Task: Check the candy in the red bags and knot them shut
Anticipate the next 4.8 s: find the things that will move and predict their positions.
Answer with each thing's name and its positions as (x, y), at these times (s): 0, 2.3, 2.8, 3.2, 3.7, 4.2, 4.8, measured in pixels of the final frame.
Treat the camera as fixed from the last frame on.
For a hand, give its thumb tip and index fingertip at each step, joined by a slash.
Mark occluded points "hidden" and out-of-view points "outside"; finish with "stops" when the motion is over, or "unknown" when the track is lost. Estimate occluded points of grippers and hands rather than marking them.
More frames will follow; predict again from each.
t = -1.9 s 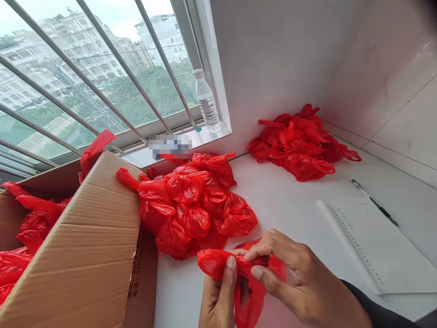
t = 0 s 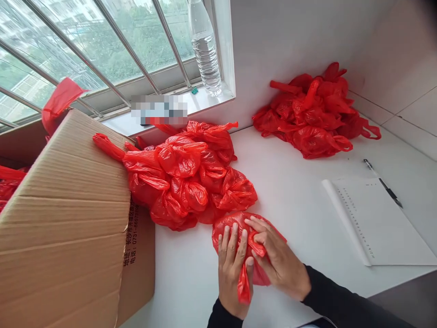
red plastic candy bag: (247, 246) (154, 174) stops
red plastic candy bag: hidden (313, 104) (308, 102) (306, 130) (257, 239) (256, 245) (251, 249)
right hand: (255, 250)/(254, 246) (316, 113)/(320, 104) (306, 95)/(311, 89) (312, 126)/(303, 125) (266, 229)/(254, 218) (259, 243)/(250, 234) (262, 245)/(260, 244)

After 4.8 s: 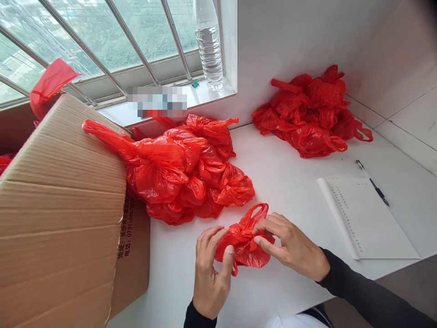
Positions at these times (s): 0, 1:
left hand: (227, 249)/(227, 231) (192, 247)/(199, 241)
right hand: (258, 238)/(256, 238) (288, 222)/(296, 240)

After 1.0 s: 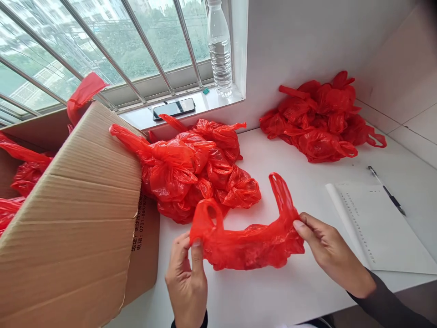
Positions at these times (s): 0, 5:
red plastic candy bag: (247, 242) (241, 269)
left hand: (201, 242)/(207, 238) (205, 260)/(211, 257)

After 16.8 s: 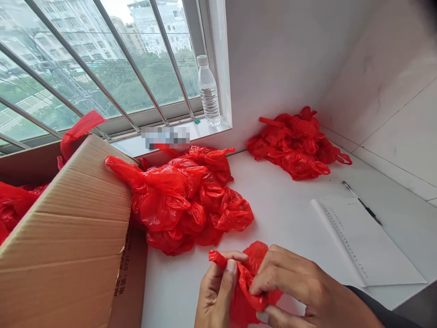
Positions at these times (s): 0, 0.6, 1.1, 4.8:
red plastic candy bag: (249, 284) (263, 303) (262, 294) (238, 290)
left hand: (238, 266)/(241, 266) (253, 285)/(260, 282) (244, 290)/(249, 263) (213, 291)/(219, 280)
right hand: (264, 314)/(257, 309) (254, 269)/(239, 270) (257, 260)/(259, 264) (262, 261)/(257, 263)

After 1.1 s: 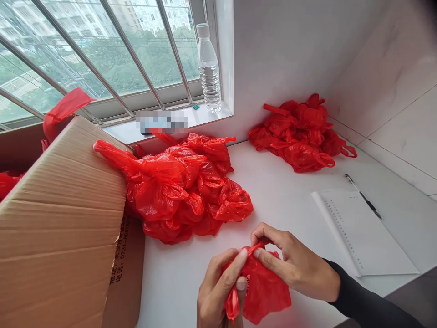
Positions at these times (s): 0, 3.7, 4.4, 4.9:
red plastic candy bag: (261, 285) (235, 279) (237, 274) (246, 270)
left hand: (242, 282)/(248, 255) (210, 280)/(215, 269) (216, 275)/(223, 264) (218, 279)/(222, 269)
right hand: (256, 251)/(258, 256) (261, 252)/(255, 253) (262, 269)/(258, 272) (266, 254)/(263, 248)

